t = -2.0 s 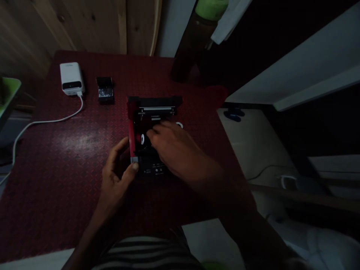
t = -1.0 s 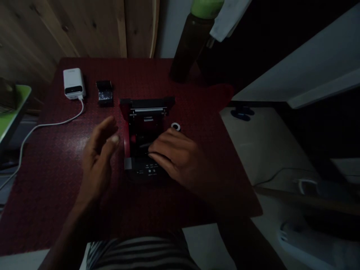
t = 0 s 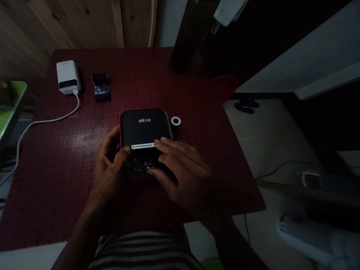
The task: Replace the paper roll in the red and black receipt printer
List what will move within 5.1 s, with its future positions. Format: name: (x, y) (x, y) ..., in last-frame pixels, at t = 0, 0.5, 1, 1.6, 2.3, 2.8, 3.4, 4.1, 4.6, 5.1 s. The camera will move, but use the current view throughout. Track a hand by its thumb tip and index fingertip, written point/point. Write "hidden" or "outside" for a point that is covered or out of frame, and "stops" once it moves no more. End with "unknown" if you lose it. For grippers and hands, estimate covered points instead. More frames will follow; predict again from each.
black-wrapped paper roll with white ends: hidden hidden hidden (146, 140) (142, 136) (210, 151) (180, 155) (180, 155) (180, 155) hidden
black-wrapped paper roll with white ends: (175, 122) (175, 122) (175, 122) (175, 122) (175, 122) (175, 122) (175, 122) (177, 120) (202, 126) (142, 137)
left hand: (133, 142)/(126, 126) (126, 156)/(120, 138) (127, 155)/(123, 137) stops
right hand: (150, 163)/(151, 164) (171, 174)/(180, 153) (164, 173)/(172, 154) (182, 163)/(178, 148) (150, 138)/(139, 137) (200, 157)/(203, 143) (181, 164)/(176, 146) (171, 125)/(168, 118) (190, 137)/(190, 119) (149, 135)/(144, 139)

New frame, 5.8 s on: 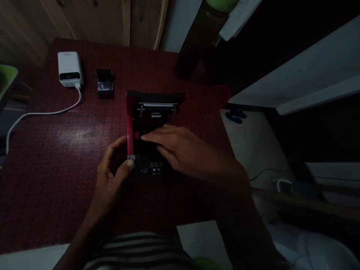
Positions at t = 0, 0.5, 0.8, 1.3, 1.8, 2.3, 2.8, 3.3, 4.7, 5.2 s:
black-wrapped paper roll with white ends: (148, 140) (149, 142) hidden hidden hidden hidden (148, 143) (147, 138) (178, 123) (178, 122)
right hand: (156, 144)/(138, 149) (164, 151)/(152, 156) (165, 159)/(155, 162) (162, 159)/(154, 158) (168, 169)/(181, 143) (163, 176)/(188, 145) (168, 173)/(189, 144) (147, 132)/(139, 138) (173, 133)/(177, 120) (181, 160)/(176, 151)

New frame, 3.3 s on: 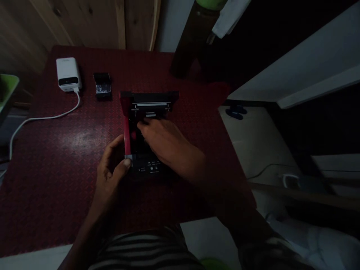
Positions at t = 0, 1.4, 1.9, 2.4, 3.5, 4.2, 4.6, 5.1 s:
black-wrapped paper roll with white ends: hidden (178, 155) (180, 154) (147, 140) (146, 140) hidden hidden hidden
black-wrapped paper roll with white ends: (145, 137) (174, 121) stops
left hand: (130, 156)/(125, 136) (128, 155)/(123, 136) (128, 155)/(124, 136) (129, 156)/(125, 138) (118, 143)/(114, 126) (126, 109)/(125, 117) (134, 144)/(125, 123) (130, 146)/(125, 127)
right hand: (146, 131)/(138, 137) (172, 132)/(175, 119) (180, 157)/(175, 149) (154, 139)/(144, 142) (152, 150)/(145, 155) (160, 156)/(144, 161) (159, 158)/(152, 157) (165, 158)/(158, 151)

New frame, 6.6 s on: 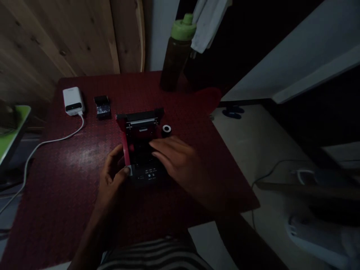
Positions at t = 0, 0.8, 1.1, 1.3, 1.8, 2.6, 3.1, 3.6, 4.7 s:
black-wrapped paper roll with white ends: (143, 150) (187, 155) (178, 164) stops
black-wrapped paper roll with white ends: (166, 130) (166, 130) (166, 130) (166, 130) (166, 130) (151, 148) (143, 150) (142, 150) hidden
left hand: (130, 164)/(125, 145) (128, 164)/(123, 146) (130, 163)/(125, 146) (130, 163)/(125, 146) (130, 163)/(124, 145) (130, 165)/(126, 146) (129, 166)/(125, 147) (129, 166)/(125, 147) (133, 153)/(126, 139)
right hand: (156, 150)/(146, 148) (183, 161)/(178, 151) (179, 170)/(174, 160) (176, 172)/(170, 159) (176, 140)/(172, 129) (155, 155)/(147, 148) (147, 146)/(140, 152) (149, 155)/(136, 163) (157, 165)/(148, 163)

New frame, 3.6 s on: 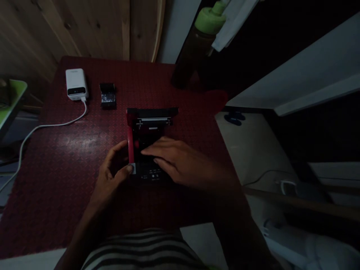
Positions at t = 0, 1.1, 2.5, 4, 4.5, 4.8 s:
black-wrapped paper roll with white ends: (147, 148) hidden (151, 148) (181, 134) stops
left hand: (132, 163)/(129, 142) (138, 150)/(131, 135) (136, 161)/(130, 139) stops
right hand: (153, 154)/(140, 160) (162, 166)/(152, 163) (178, 159)/(171, 151) (178, 134)/(182, 129) (188, 163)/(185, 155) (183, 169)/(176, 159)

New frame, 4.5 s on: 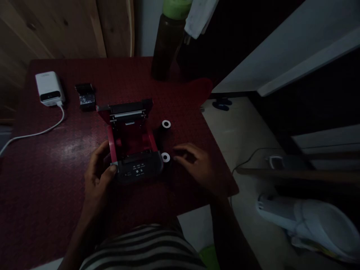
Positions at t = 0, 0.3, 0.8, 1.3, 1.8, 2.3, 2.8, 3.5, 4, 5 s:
black-wrapped paper roll with white ends: (165, 159) (167, 156) (128, 144) (130, 143) (128, 144) hidden hidden hidden (132, 144) (128, 143)
left hand: (117, 161)/(110, 141) (116, 161)/(110, 141) (115, 163)/(110, 142) (116, 162)/(110, 141) (102, 148)/(97, 131) (111, 135)/(107, 128) (119, 151)/(111, 133) (117, 160)/(111, 142) stops
right hand: (174, 154)/(170, 147) (170, 160)/(162, 152) (135, 140)/(129, 145) (136, 140)/(125, 144) (131, 151)/(130, 159) (143, 160)/(139, 166) (142, 160)/(137, 165) (155, 174)/(158, 156) (156, 171)/(159, 152) (133, 144)/(126, 144)

